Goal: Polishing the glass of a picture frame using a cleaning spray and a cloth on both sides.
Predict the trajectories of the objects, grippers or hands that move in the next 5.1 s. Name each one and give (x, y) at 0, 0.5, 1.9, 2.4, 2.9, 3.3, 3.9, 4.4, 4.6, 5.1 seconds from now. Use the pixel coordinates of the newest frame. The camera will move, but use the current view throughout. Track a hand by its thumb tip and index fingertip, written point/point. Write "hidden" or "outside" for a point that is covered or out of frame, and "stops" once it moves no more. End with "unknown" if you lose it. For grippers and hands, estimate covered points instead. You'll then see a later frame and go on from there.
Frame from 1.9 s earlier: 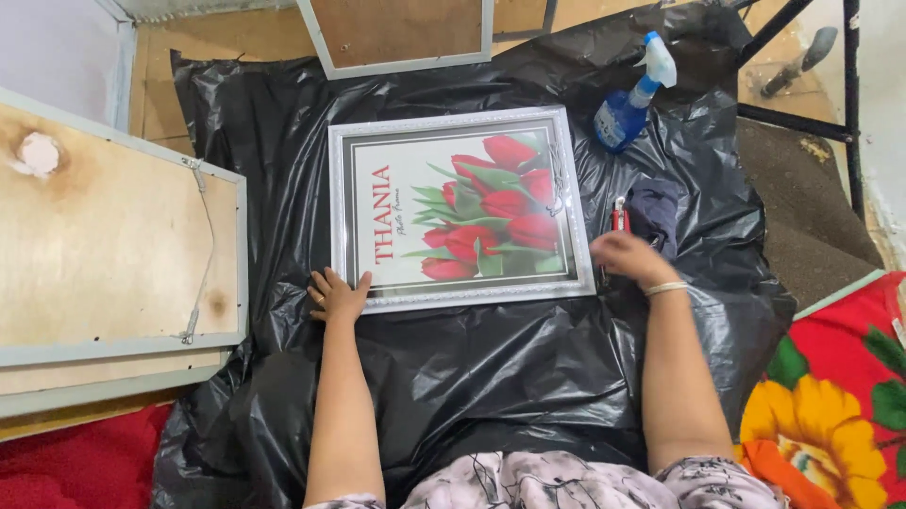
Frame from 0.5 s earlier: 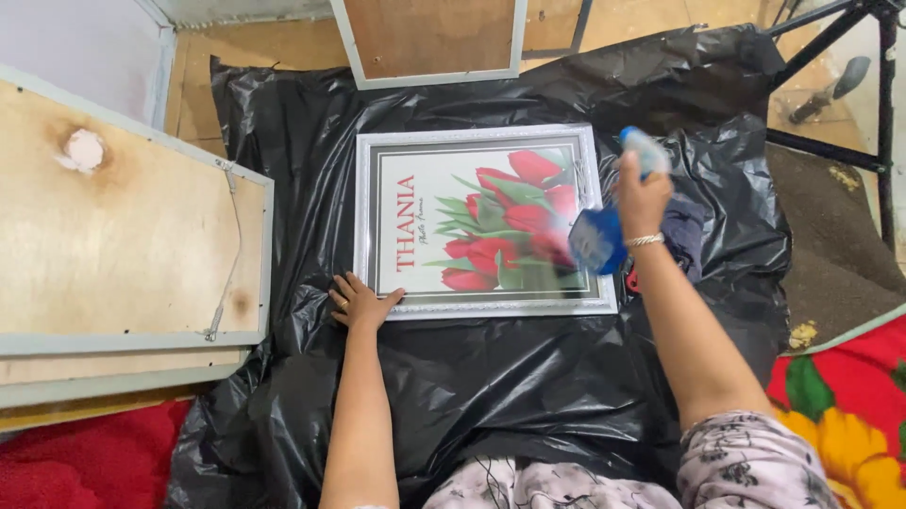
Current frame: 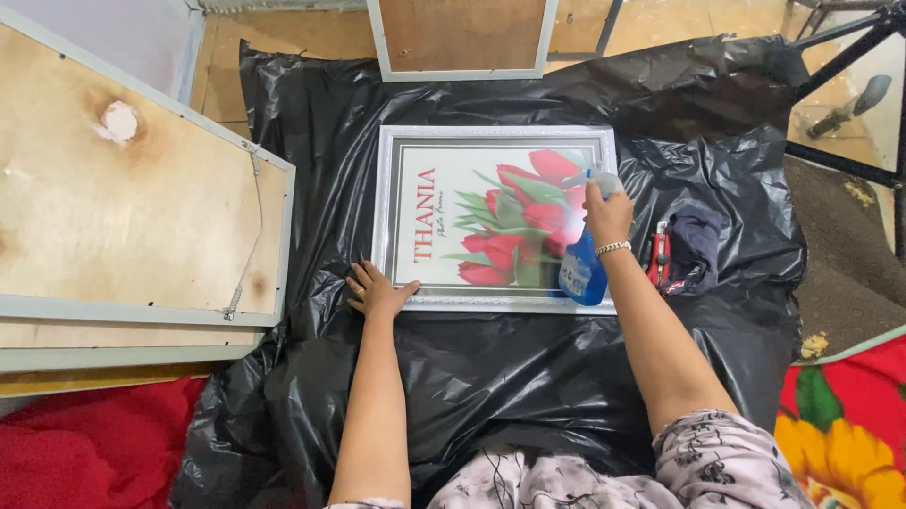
blue spray bottle: (589, 252) (538, 255) (595, 284) (602, 239) (677, 129) (671, 125) (674, 135) stops
dark navy cloth: (694, 247) (694, 247) (694, 247) (694, 247) (694, 247) (694, 247) (694, 247) (701, 243) (606, 226) (530, 240)
left hand: (418, 281)/(366, 264) (423, 278)/(366, 264) (399, 260)/(365, 265) (404, 261)/(365, 265) (407, 265)/(359, 263) (408, 265)/(358, 261) (410, 266)/(362, 265) (396, 263)/(363, 269) (391, 263)/(364, 267) (381, 262)/(372, 269)
right hand: (590, 183)/(584, 201) (519, 195)/(522, 202) (551, 229)/(559, 238) (586, 190)/(599, 183) (672, 105)/(700, 89) (688, 97)/(703, 81) (681, 206)/(682, 207) (698, 213)/(698, 197) (620, 205)/(611, 189) (526, 242)/(543, 213)

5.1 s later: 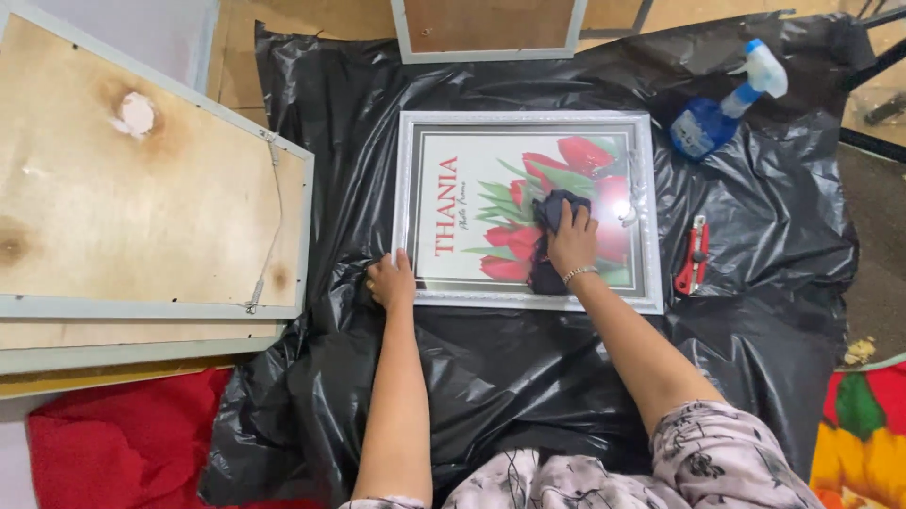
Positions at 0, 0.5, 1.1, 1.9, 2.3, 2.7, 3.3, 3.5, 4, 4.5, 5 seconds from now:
dark navy cloth: (555, 230) (414, 269) (627, 235) (417, 260) (487, 298) (621, 294) (449, 279) (432, 268) (582, 230) (621, 231) (612, 224)
left hand: (399, 250)/(389, 256) (384, 246)/(388, 258) (386, 247)/(389, 257) (383, 246)/(390, 260) (383, 245)/(387, 257) (381, 248)/(388, 260) (379, 247)/(383, 258) (374, 249)/(381, 258) (385, 253)/(387, 252) (340, 229)/(342, 227) (393, 238)/(362, 233)
right hand: (549, 231)/(567, 200) (415, 291)/(399, 265) (624, 244)/(625, 215) (429, 287)/(411, 263) (502, 304)/(484, 305) (637, 293)/(616, 287) (420, 286)/(408, 274) (414, 272)/(393, 256) (591, 230)/(579, 211) (634, 239)/(629, 212) (628, 228)/(631, 208)

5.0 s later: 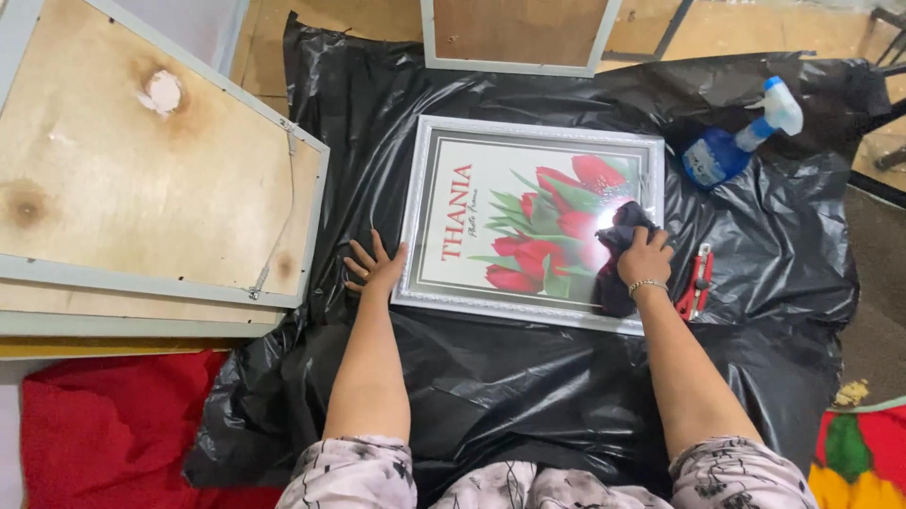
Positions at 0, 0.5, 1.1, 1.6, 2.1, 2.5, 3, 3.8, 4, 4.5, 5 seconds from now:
dark navy cloth: (621, 247) (534, 204) (474, 197) (638, 198) (515, 158) (435, 154) (615, 166) (508, 154) (464, 148) (523, 145) (643, 182)
right hand: (636, 252)/(640, 233) (518, 219)/(532, 201) (482, 204)/(466, 183) (637, 206)/(653, 182) (496, 178)/(513, 155) (449, 175)/(435, 151) (619, 173)/(628, 145) (481, 157)/(481, 131) (418, 150)/(429, 132) (532, 171)/(526, 146) (632, 202)/(650, 179)

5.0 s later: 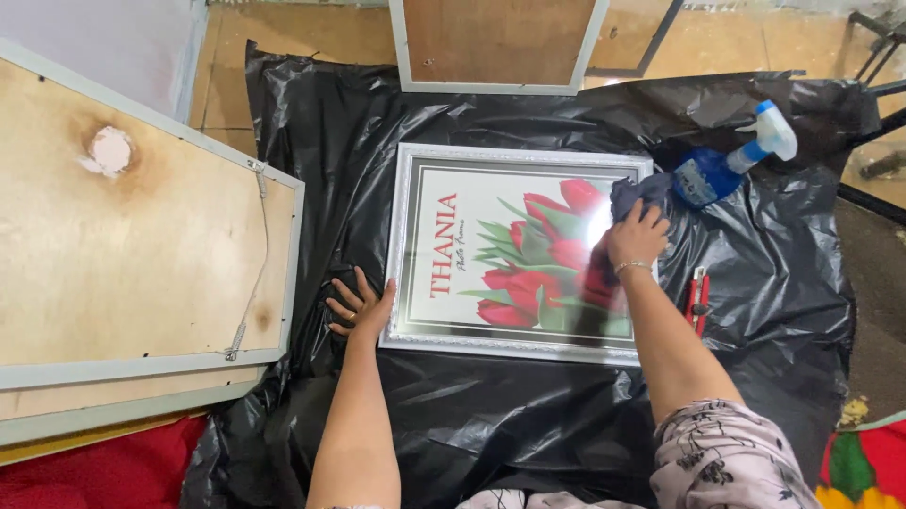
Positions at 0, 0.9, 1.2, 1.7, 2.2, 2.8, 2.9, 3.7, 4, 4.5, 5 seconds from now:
dark navy cloth: (634, 202) (410, 232) (457, 226) (637, 233) (593, 238) (421, 259) (420, 262) (625, 255) (539, 250) (423, 274) (636, 259)
right hand: (623, 223)/(640, 199) (400, 254)/(386, 231) (464, 249)/(459, 228) (631, 256)/(652, 237) (572, 255)/(583, 234) (406, 288)/(392, 266) (414, 293)/(398, 273) (603, 278)/(621, 257) (506, 271)/(523, 247) (431, 308)/(419, 288) (631, 290)/(643, 265)

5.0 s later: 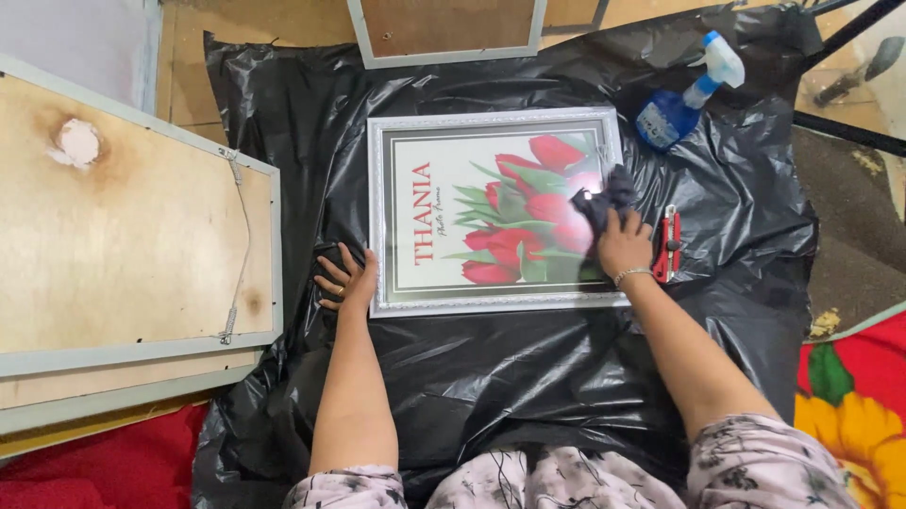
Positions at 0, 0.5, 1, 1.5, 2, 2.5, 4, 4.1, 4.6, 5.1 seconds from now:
dark navy cloth: (606, 205) (559, 225) (389, 248) (455, 238) (606, 227) (439, 245) (622, 231) (629, 242) (618, 202) (607, 125)
right hand: (605, 235)/(613, 210) (532, 256)/(544, 233) (380, 286)/(370, 260) (466, 266)/(458, 245) (589, 257)/(602, 230) (426, 282)/(428, 255) (620, 252)/(628, 240) (612, 263)/(623, 243) (598, 222)/(607, 201) (594, 138)/(602, 118)

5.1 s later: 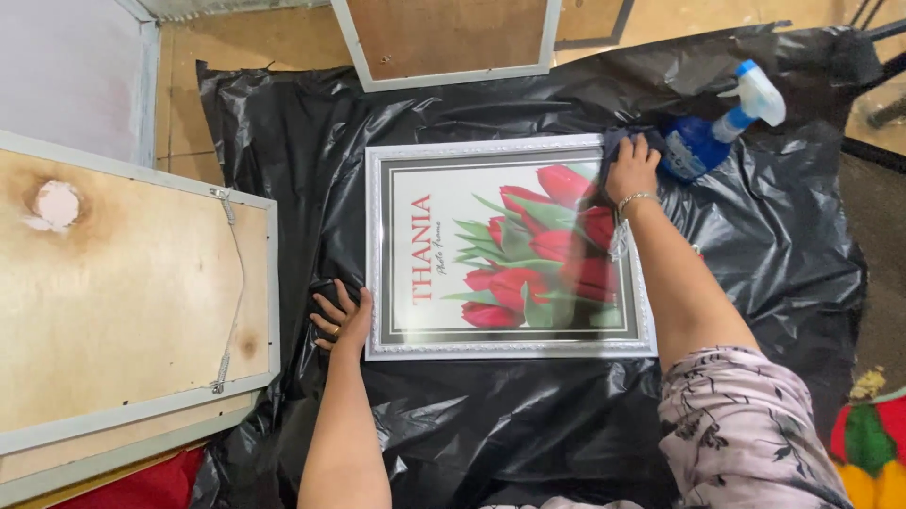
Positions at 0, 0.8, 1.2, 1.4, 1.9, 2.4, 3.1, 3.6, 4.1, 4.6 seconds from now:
dark navy cloth: (630, 148) (575, 146) (470, 151) (433, 153) (388, 173) (383, 247) (388, 336) (505, 326) (604, 298) (588, 256)
left hand: (362, 287)/(336, 283) (368, 287)/(340, 281) (371, 286)/(343, 281) (371, 285)/(343, 280) (369, 287)/(342, 281) (345, 288)/(333, 279) (336, 290)/(328, 282) (344, 289)/(332, 281) (352, 292)/(336, 285) (358, 291)/(337, 284)
right hand: (614, 163)/(624, 141) (561, 169)/(563, 142) (463, 178)/(460, 149) (427, 181)/(422, 152) (398, 205)/(372, 191) (395, 277)/(371, 266) (399, 365)/(389, 359) (537, 355)/(524, 340) (637, 314)/(630, 301) (566, 292)/(578, 261)

